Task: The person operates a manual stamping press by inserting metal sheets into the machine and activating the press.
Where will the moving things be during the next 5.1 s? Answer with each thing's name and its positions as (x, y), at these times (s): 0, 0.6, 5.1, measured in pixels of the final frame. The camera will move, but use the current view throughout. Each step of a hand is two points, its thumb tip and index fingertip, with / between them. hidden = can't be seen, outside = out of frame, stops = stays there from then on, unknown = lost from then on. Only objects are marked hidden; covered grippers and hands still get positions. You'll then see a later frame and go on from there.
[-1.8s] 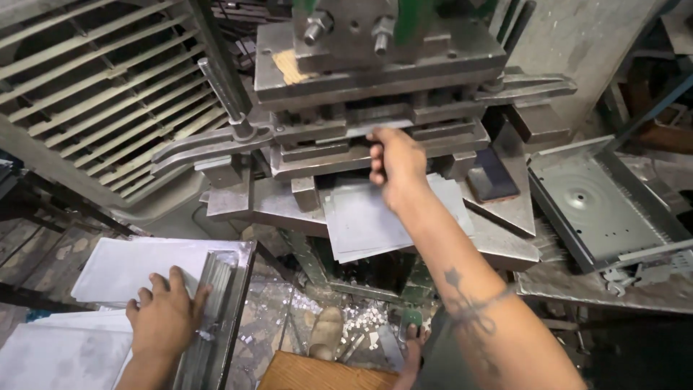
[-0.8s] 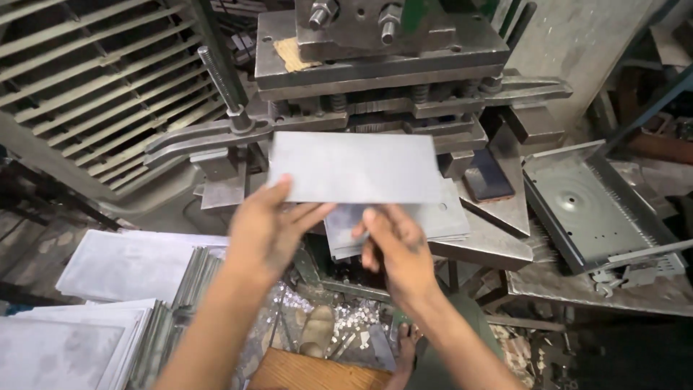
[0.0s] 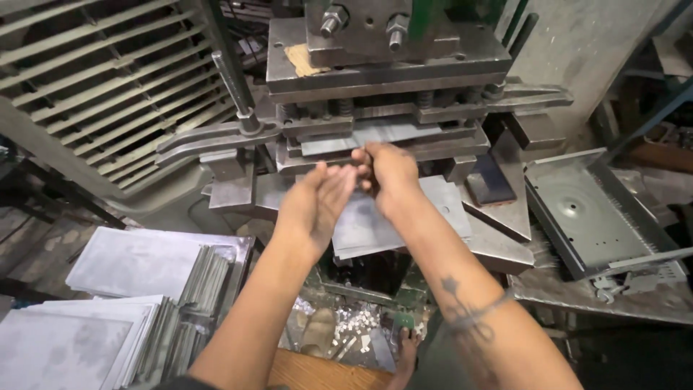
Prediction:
grey metal sheet: (370, 136) (376, 129) (381, 220)
left hand: (316, 164)/(337, 169) (222, 220)/(235, 217) outside/(131, 344)
right hand: (371, 143)/(366, 146) (382, 130)/(378, 135) unknown

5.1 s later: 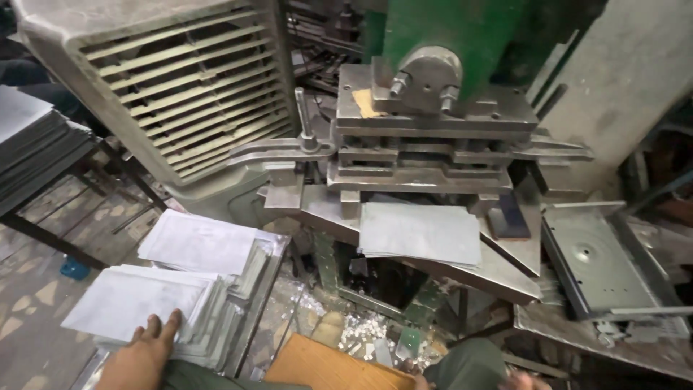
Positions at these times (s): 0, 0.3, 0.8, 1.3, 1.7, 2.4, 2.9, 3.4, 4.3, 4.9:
grey metal sheet: (135, 305) (135, 305) (135, 305) (135, 305) (155, 302) (137, 258) (425, 200) (406, 169) (416, 170) (419, 171)
left hand: (156, 349)/(176, 312) (172, 347)/(178, 312) (206, 337)/(177, 301) (207, 332)/(187, 301) (213, 334)/(200, 304) (37, 272)/(63, 270) (353, 198)/(365, 198) (323, 235)/(338, 237) (238, 314)/(203, 278) (238, 314)/(207, 278)

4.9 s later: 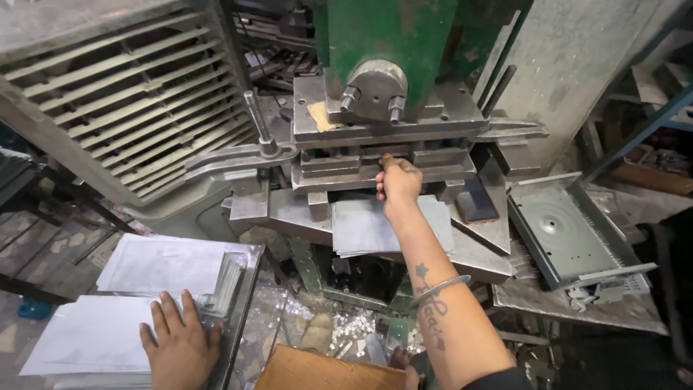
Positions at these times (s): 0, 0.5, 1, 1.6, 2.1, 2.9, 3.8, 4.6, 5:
grey metal sheet: (384, 159) (394, 206) (384, 224) stops
grey metal sheet: (103, 334) (114, 337) (201, 238) (363, 158) (358, 158) (358, 158) (384, 155) stops
grey metal sheet: hidden hidden (88, 335) (88, 335) (88, 335) (88, 335) (88, 335) (88, 335) (155, 316)
left hand: (219, 325)/(181, 293) (179, 357)/(158, 330) (145, 279)/(140, 259) (310, 199)/(324, 199) (194, 263)/(186, 257) (229, 311)/(204, 284) (231, 312)/(205, 286) (209, 305)/(176, 279) (198, 358)/(179, 318)
right hand: (385, 154)/(379, 163) (393, 232)/(392, 238) (384, 256)/(376, 267) (379, 162)/(375, 164) (382, 151)/(379, 159) (367, 159)/(369, 160) (388, 159)/(384, 159) (389, 154)/(382, 161) (382, 157)/(379, 159)

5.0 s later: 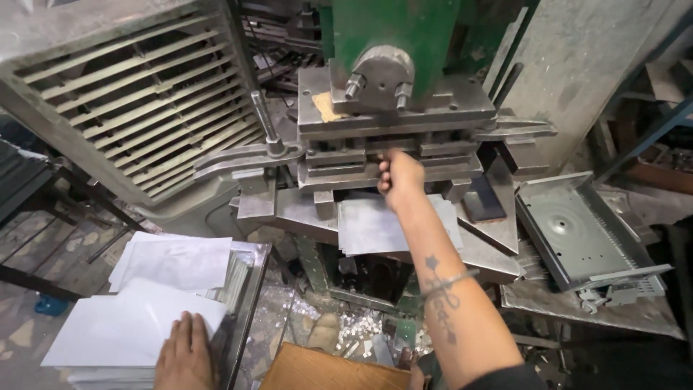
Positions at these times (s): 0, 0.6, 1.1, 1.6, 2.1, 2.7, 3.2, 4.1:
grey metal sheet: (390, 155) (397, 224) (391, 227) (391, 227) (391, 227) (391, 227) (391, 227) hidden
grey metal sheet: (165, 311) (257, 222) (390, 181) (384, 157) (388, 149) (392, 154) (380, 156) (389, 227)
grey metal sheet: (92, 336) (92, 336) (92, 336) (92, 336) (92, 336) (147, 312) (143, 318) (407, 175)
left hand: (206, 355)/(187, 315) (182, 240)/(199, 234) (331, 183)/(341, 182) (329, 181)/(343, 183) (217, 228)/(227, 228) (201, 354)/(183, 312) (167, 358)/(169, 335) (342, 194)/(355, 190)
right hand: (388, 157)/(386, 159) (399, 248)/(393, 260) (399, 209)/(394, 218) (383, 162)/(381, 166) (390, 154)/(386, 159) (394, 153)/(386, 162) (392, 161)/(391, 166) (397, 200)/(393, 210)

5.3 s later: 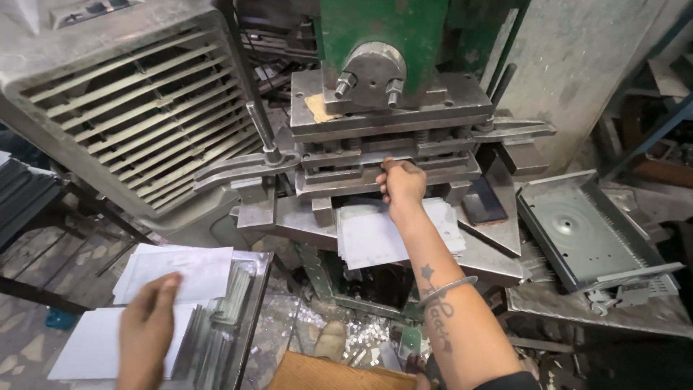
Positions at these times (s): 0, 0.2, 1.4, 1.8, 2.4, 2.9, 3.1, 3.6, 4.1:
grey metal sheet: (384, 157) (387, 158) (398, 229) (383, 235) (383, 235) (383, 235) (383, 235) (383, 235) hidden
grey metal sheet: (106, 343) (106, 343) (116, 292) (372, 201) (383, 164) (385, 155) (383, 158) (386, 161) (395, 223)
grey metal sheet: hidden hidden (116, 340) (116, 340) (116, 340) (116, 340) (116, 340) (138, 328) (126, 297)
left hand: (170, 285)/(176, 279) (177, 324)/(139, 314) (91, 312)/(86, 312) (306, 211)/(319, 207) (254, 248)/(267, 241) (181, 322)/(151, 311) (203, 349)/(168, 324) (189, 348)/(177, 324) (104, 328)/(101, 320)
right hand: (385, 159)/(381, 166) (385, 158)/(380, 167) (401, 254)/(398, 264) (388, 240)/(381, 239) (369, 165)/(367, 168) (386, 160)/(380, 167) (386, 159)/(378, 168) (387, 158)/(385, 163) (402, 247)/(398, 256)

